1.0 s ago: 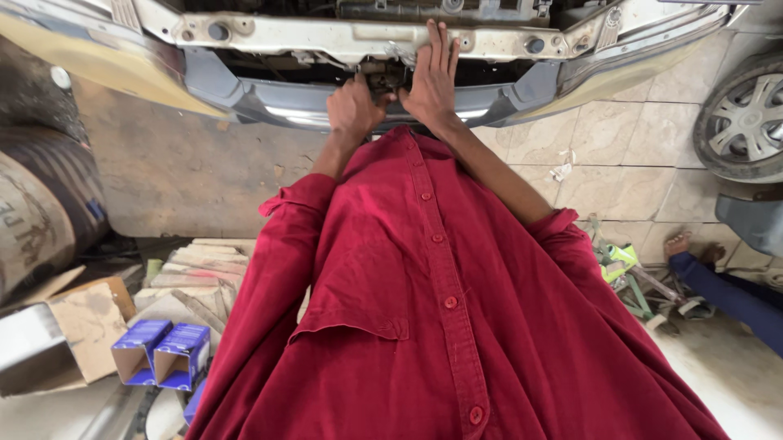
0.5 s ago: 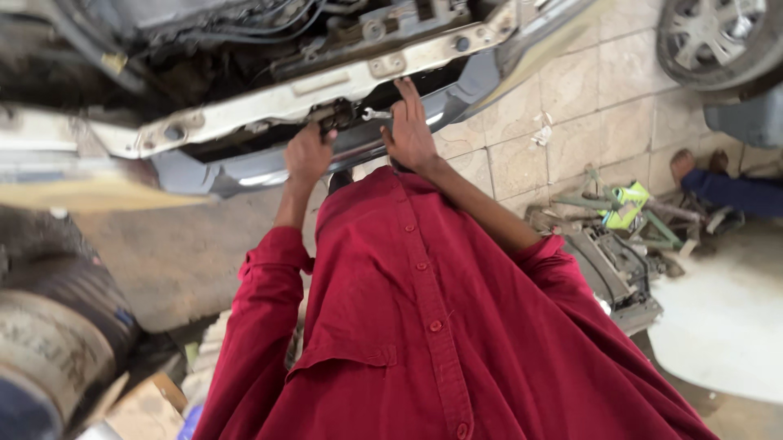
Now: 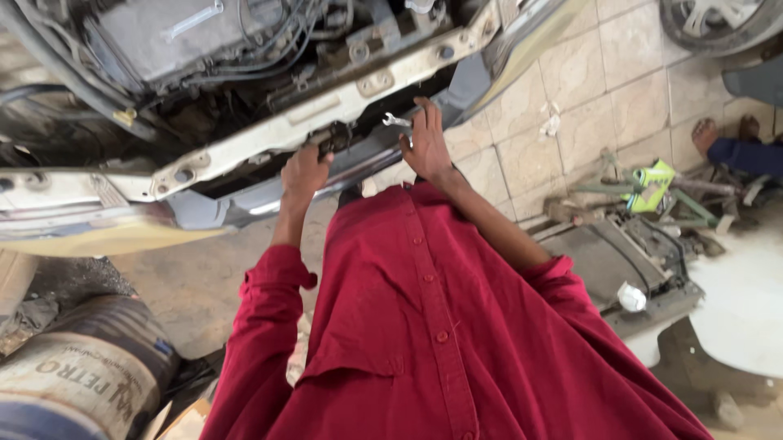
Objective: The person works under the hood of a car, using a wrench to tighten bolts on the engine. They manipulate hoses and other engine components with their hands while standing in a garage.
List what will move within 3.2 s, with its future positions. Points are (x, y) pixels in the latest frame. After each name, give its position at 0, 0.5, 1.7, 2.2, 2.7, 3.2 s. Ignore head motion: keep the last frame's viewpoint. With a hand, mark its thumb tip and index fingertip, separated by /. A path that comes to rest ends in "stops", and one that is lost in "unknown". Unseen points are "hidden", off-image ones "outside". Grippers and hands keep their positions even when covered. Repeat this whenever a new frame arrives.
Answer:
small silver wrench: (399, 121) (478, 49) outside outside outside (382, 96)
left hand: (335, 154)/(318, 155) (324, 159)/(306, 160) (369, 65)/(359, 48) (370, 58)/(353, 50) (372, 65)/(344, 51) (369, 98)/(362, 94)
right hand: (405, 136)/(412, 116) (470, 63)/(474, 50) (443, 3)/outside (438, 8)/outside (443, 19)/(436, 13) (392, 103)/(387, 91)

